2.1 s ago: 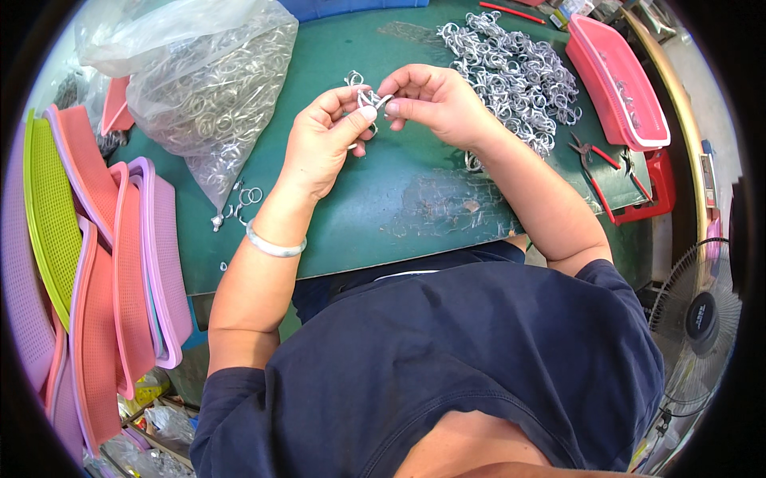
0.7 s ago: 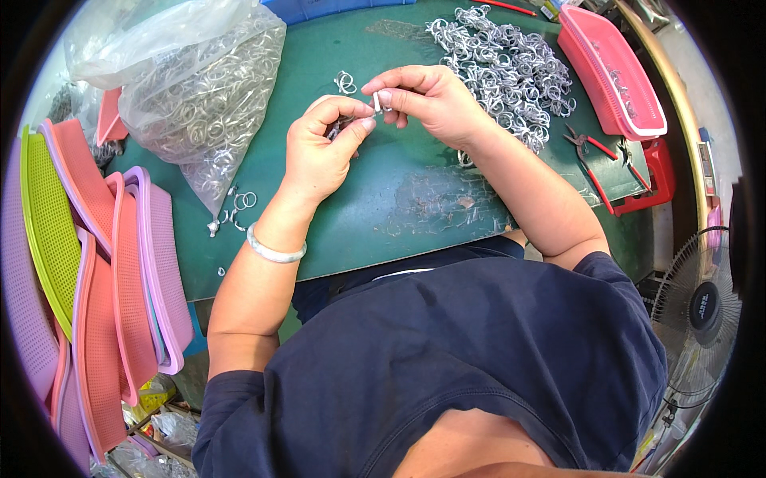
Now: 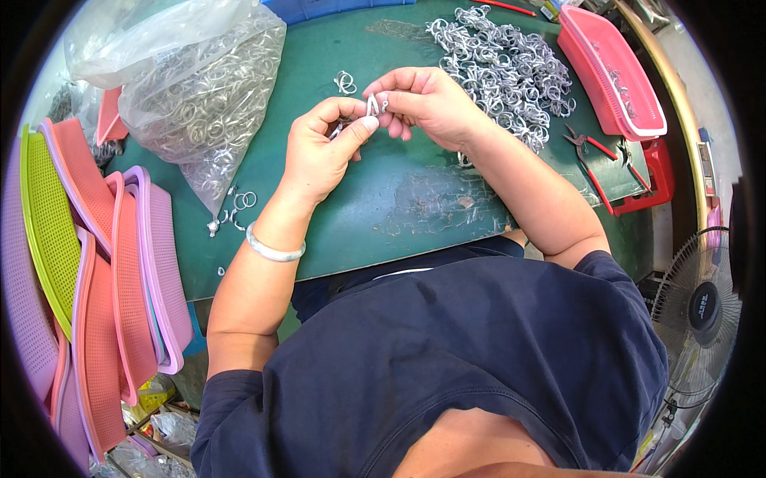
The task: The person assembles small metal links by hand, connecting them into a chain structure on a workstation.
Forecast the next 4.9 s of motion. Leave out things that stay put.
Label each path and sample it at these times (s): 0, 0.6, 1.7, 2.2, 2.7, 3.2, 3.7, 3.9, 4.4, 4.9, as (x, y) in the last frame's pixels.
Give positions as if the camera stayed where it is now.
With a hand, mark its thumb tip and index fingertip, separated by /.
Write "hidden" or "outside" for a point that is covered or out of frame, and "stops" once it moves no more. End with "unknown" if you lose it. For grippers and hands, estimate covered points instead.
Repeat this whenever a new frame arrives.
bunch of silver metal rings: (342, 125) (304, 119) (342, 127) (343, 121) (292, 121) (299, 114) (302, 118) (309, 125) (305, 122) (317, 135)
small cluster of linked silver rings: (345, 82) (345, 82) (345, 82) (345, 82) (350, 80) (345, 93) (346, 102) (344, 101) stops
left hand: (373, 122)/(372, 114) (290, 85)/(302, 97) (366, 136)/(359, 116) (367, 127)/(364, 115) (283, 82)/(300, 82) (330, 96)/(332, 103) (329, 100)/(333, 108) (326, 101)/(332, 108) stops
right hand: (378, 96)/(368, 99) (371, 133)/(350, 102) (370, 118)/(361, 97) (363, 117)/(354, 80) (350, 96)/(338, 70) (350, 112)/(332, 87) (356, 115)/(340, 86) (356, 113)/(341, 84) (360, 97)/(350, 76) (361, 96)/(349, 81)

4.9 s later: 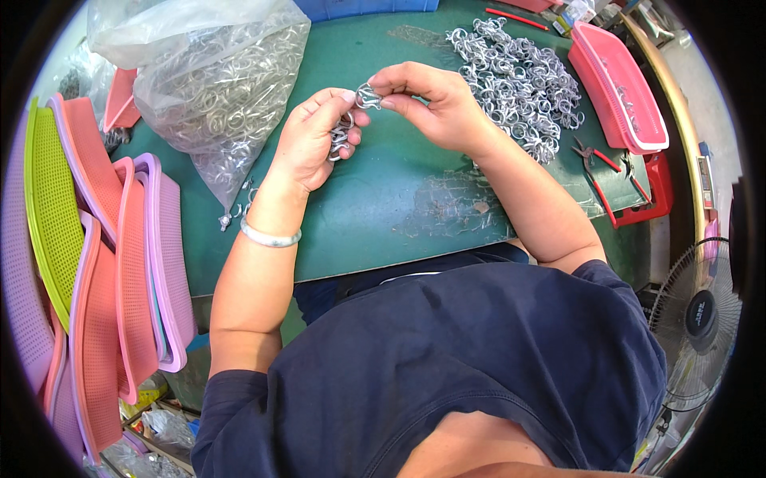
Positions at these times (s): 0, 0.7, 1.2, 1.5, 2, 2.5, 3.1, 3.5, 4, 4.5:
bunch of silver metal rings: (340, 134) (339, 131) (329, 114) (289, 103) (325, 123) (344, 124) (342, 134) (344, 129) (351, 129) (349, 109)
small cluster of linked silver rings: (367, 97) (362, 95) (343, 99) hidden hidden hidden hidden hidden hidden hidden
small cluster of linked silver rings: (350, 131) (350, 131) (350, 131) (341, 134) (374, 106) (392, 108) (375, 99) stops
left hand: (348, 96)/(357, 104) (345, 98)/(348, 95) (318, 87)/(323, 83) (259, 72)/(289, 65) (348, 99)/(350, 86) (379, 124)/(377, 116) (353, 102)/(357, 104) (349, 102)/(355, 101) (353, 101)/(362, 101) (372, 113)/(361, 105)
right hand: (387, 98)/(378, 82) (390, 99)/(377, 86) (382, 107)/(370, 95) (357, 147)/(335, 120) (374, 104)/(365, 100) (391, 90)/(378, 101) (399, 78)/(381, 95) (391, 97)/(378, 92) (388, 112)/(375, 70) (395, 103)/(382, 64)

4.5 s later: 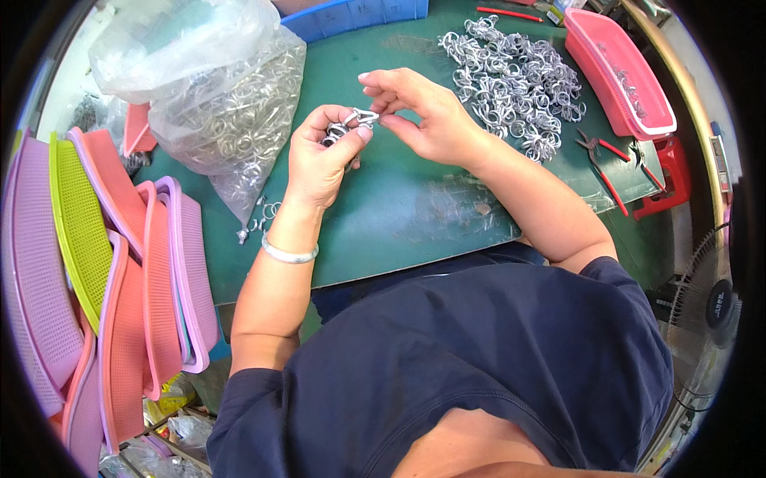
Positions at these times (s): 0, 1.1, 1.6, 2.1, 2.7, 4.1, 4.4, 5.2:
bunch of silver metal rings: hidden (484, 157) (472, 159) (456, 148) (439, 141) (468, 156) (470, 156) (462, 163)
left hand: (366, 128)/(355, 121) (409, 92)/(412, 67) (450, 147)/(453, 133) (447, 145)/(457, 121) (442, 146)/(458, 124) (464, 145)/(469, 141) (464, 148)/(473, 146) (460, 137)/(470, 154)
right hand: (386, 117)/(366, 82) (491, 94)/(480, 83) (483, 179)/(490, 157) (473, 177)/(472, 158) (481, 163)/(483, 147) (484, 154)/(476, 147) (481, 155)/(470, 139) (489, 151)/(483, 147)

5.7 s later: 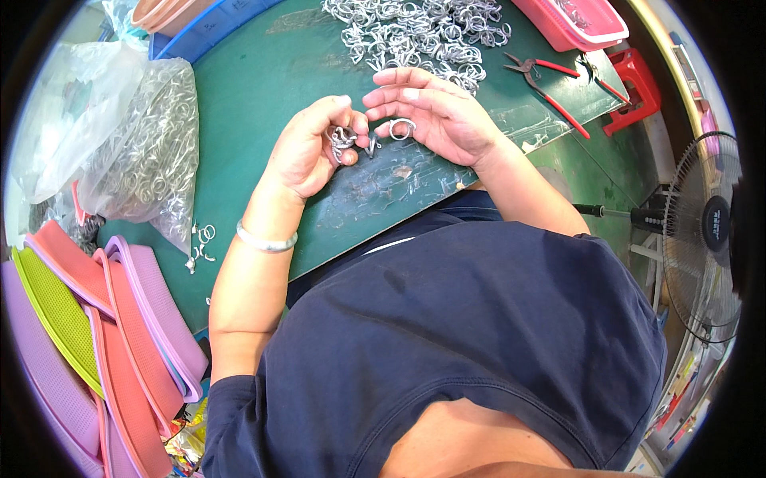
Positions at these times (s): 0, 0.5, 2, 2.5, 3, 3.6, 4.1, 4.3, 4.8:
bunch of silver metal rings: (341, 142) (351, 129) (332, 120) (307, 127) (327, 123) (312, 121) (324, 117) (333, 119) (318, 127)
small cluster of linked silver rings: hidden hidden (382, 94) (366, 133) (375, 123) (372, 96) (370, 107) (376, 119) (385, 112)
left hand: (345, 99)/(354, 116) (367, 123)/(368, 111) (341, 112)/(346, 113) (322, 108)/(332, 99) (349, 134)/(350, 110) (318, 100)/(333, 73) (357, 113)/(356, 95) (342, 100)/(346, 94) (320, 91)/(330, 91)
right hand: (409, 87)/(379, 80) (400, 92)/(374, 74) (393, 116)/(382, 88) (378, 143)/(365, 112) (378, 132)/(371, 113) (382, 109)/(370, 90) (377, 107)/(363, 101) (381, 101)/(363, 98) (388, 98)/(362, 94)

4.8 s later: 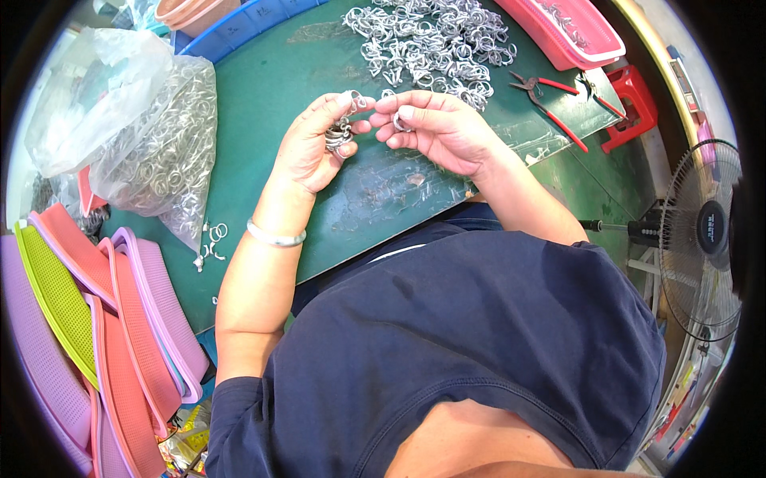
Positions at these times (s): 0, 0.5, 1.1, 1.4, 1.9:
bunch of silver metal rings: (339, 133) (338, 131) (365, 119) (368, 119) (291, 86)
small cluster of linked silver rings: (402, 122) (398, 109) (387, 115) (386, 115) hidden
left hand: (343, 98)/(352, 100) (342, 100)/(350, 98) (375, 122)/(378, 98) (385, 123)/(384, 99) (318, 81)/(308, 65)
right hand: (407, 109)/(381, 104) (410, 114)/(382, 96) (405, 109)/(387, 121) (394, 127)/(378, 121) (403, 69)/(404, 28)

